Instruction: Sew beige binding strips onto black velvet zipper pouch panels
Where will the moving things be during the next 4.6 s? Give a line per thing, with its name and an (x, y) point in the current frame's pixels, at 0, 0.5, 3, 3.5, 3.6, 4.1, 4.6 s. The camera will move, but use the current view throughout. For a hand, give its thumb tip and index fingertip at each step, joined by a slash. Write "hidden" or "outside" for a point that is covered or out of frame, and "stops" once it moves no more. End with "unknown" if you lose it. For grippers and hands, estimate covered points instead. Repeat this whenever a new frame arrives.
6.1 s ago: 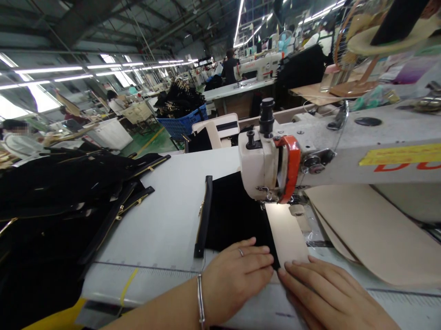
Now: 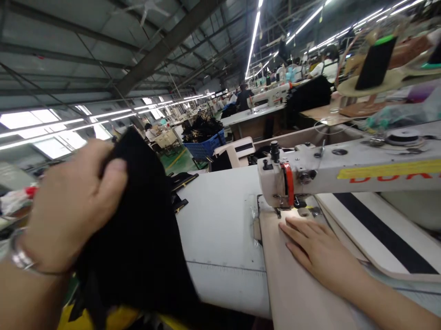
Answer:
black velvet zipper panel: hidden (263, 282) (263, 271) (255, 241) (256, 235) (255, 216) (251, 199)
beige panel: (296, 280) (319, 290) hidden hidden hidden (299, 231) (294, 220)

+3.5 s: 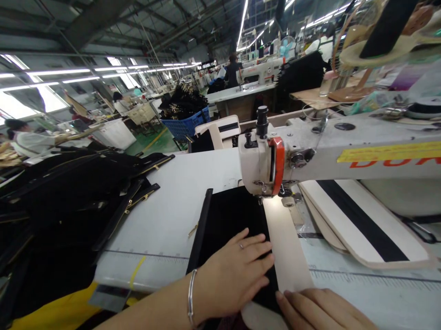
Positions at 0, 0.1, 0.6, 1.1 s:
black velvet zipper panel: (231, 234) (233, 227) (233, 205) (230, 186)
beige panel: hidden hidden (280, 222) (275, 209)
left hand: (270, 284)/(278, 262) (272, 303)/(279, 280) (258, 258)/(271, 255) (258, 224)/(265, 223)

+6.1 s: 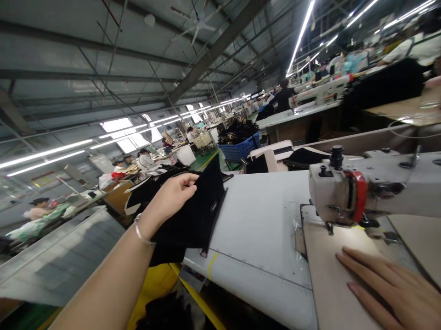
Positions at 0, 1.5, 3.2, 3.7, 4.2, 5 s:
black velvet zipper panel: (195, 211) (311, 296) (311, 284) (306, 259) (300, 227) (291, 199)
beige panel with black stripe: hidden outside hidden hidden (366, 259) (352, 235)
left hand: (202, 189)/(205, 183) (320, 229)/(322, 232) outside/(367, 310) (347, 294)/(354, 270) (339, 297)/(353, 297) (327, 239)/(334, 240)

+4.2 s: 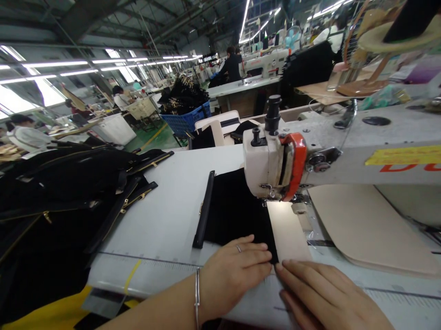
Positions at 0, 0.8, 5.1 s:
black velvet zipper panel: (236, 209) (230, 177) hidden
beige panel with black stripe: (288, 231) (279, 207) hidden
beige panel: (369, 227) (369, 227) (275, 252)
left hand: (264, 277)/(276, 270) (259, 215)/(266, 214) (263, 240)/(270, 226)
right hand: (294, 297)/(280, 270) (277, 236)/(268, 216) unknown

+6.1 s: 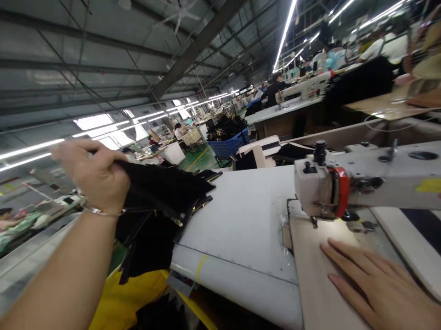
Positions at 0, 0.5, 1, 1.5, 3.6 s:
black velvet zipper panel: (155, 188) (274, 284) (298, 285) (300, 279) hidden
beige panel: (331, 275) (351, 306) (374, 329) (378, 323) (379, 316)
left hand: (118, 152)/(125, 153) (281, 232)/(273, 225) (312, 235)/(311, 234) (308, 224)/(308, 225) unknown
right hand: (334, 280)/(326, 247) (333, 262)/(322, 236) (334, 261)/(325, 235) (328, 263)/(322, 233) (366, 233)/(353, 222)

